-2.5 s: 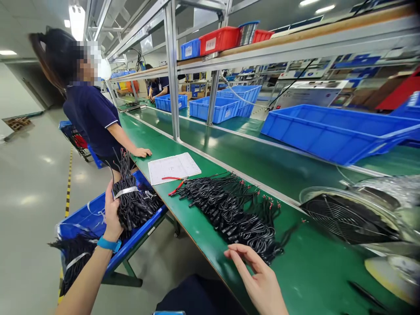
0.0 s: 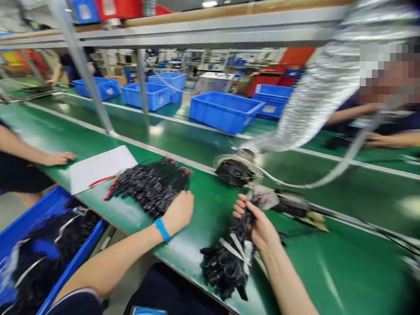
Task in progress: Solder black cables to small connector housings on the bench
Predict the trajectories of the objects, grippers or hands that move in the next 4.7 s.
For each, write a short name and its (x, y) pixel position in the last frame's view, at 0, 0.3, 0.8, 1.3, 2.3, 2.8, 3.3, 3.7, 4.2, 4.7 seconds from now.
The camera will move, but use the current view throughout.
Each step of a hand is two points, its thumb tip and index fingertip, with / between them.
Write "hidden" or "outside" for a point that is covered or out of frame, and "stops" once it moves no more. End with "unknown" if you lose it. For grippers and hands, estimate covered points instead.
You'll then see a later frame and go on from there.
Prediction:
black cable bundle with white tie: (235, 249) (239, 244) (232, 252) (226, 245) (227, 244) (228, 244) (228, 245) (231, 243) (230, 244) (228, 244)
right hand: (247, 201)/(243, 197) (251, 196)/(244, 191) (230, 199)/(223, 197) (233, 195)/(224, 192) (232, 198)/(227, 198) (239, 196)/(229, 195) (236, 197)/(231, 196) (236, 198)/(232, 197) (233, 198)/(232, 196) (238, 196)/(230, 193)

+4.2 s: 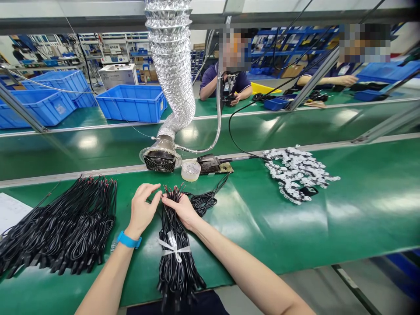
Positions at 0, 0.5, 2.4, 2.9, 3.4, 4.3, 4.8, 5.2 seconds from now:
black cable bundle with white tie: (175, 249) (174, 248) (178, 219) (177, 238) (174, 246) stops
left hand: (159, 193)/(160, 187) (156, 192)/(154, 194) unknown
right hand: (162, 200)/(163, 196) (166, 195)/(161, 195) (163, 198)/(164, 188) (166, 194)/(165, 191) (167, 192)/(164, 197) (165, 196)/(165, 200) stops

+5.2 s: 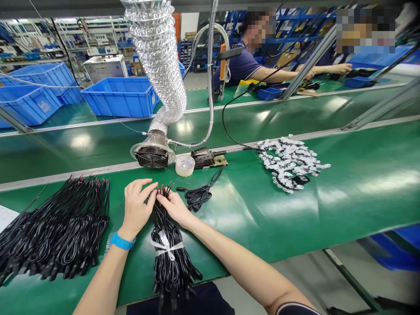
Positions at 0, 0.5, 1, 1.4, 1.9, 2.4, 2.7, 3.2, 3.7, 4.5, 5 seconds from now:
left hand: (154, 192)/(157, 185) (149, 192)/(151, 189) (156, 194)/(158, 193) (155, 193)/(158, 189) (146, 192)/(148, 196) (154, 191)/(156, 187) (155, 191)/(156, 189) (154, 191)/(152, 184) (155, 191)/(152, 187) (155, 193)/(157, 191) (155, 192)/(156, 190)
right hand: (157, 195)/(152, 193) (155, 199)/(153, 193) (154, 199)/(156, 192) (153, 201)/(154, 193) (157, 195)/(154, 192) (157, 195)/(157, 200) (156, 196)/(154, 195) (157, 196)/(158, 195) stops

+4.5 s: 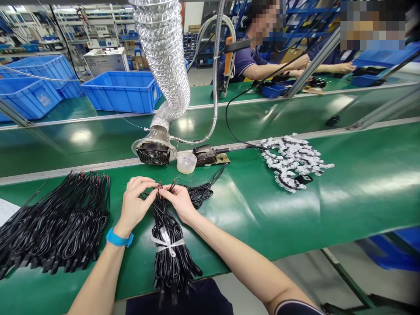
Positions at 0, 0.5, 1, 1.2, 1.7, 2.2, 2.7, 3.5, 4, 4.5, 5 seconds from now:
left hand: (156, 189)/(158, 187) (156, 189)/(158, 186) (154, 188)/(154, 187) (158, 190)/(160, 185) (158, 189)/(159, 190) (157, 189)/(158, 187) (158, 192)/(161, 190) (157, 192)/(163, 183) (157, 191)/(162, 182) (154, 190)/(159, 184) (157, 192)/(168, 186)
right hand: (159, 191)/(160, 192) (158, 191)/(162, 192) (160, 189)/(158, 191) (161, 189)/(158, 193) (160, 191)/(161, 199) (159, 192)/(159, 200) (161, 193)/(155, 196) (157, 194)/(152, 200) (157, 194)/(151, 199) (159, 193)/(156, 202) (158, 192)/(150, 198)

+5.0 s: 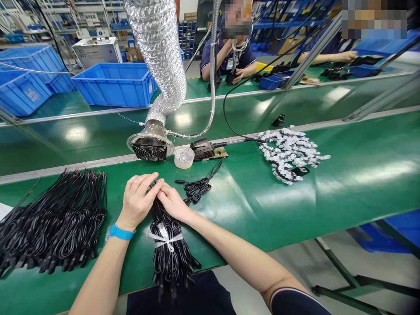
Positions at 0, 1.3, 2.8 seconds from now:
black cable bundle with white tie: (167, 237) (167, 243) (97, 242)
left hand: (153, 189)/(165, 182) (152, 244)/(148, 235) (87, 230)/(90, 215)
right hand: (154, 189)/(147, 195) (179, 214)/(185, 193) (94, 222)/(96, 226)

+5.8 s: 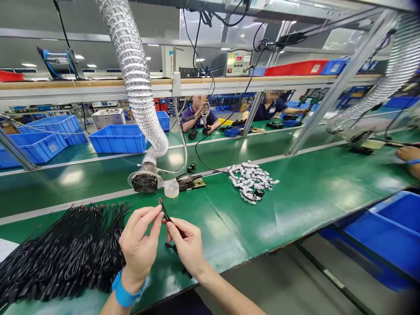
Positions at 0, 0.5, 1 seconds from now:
left hand: (159, 217)/(161, 209) (151, 215)/(149, 207) (153, 213)/(155, 206)
right hand: (168, 223)/(160, 224) (166, 231)/(157, 228) (167, 229)/(160, 236)

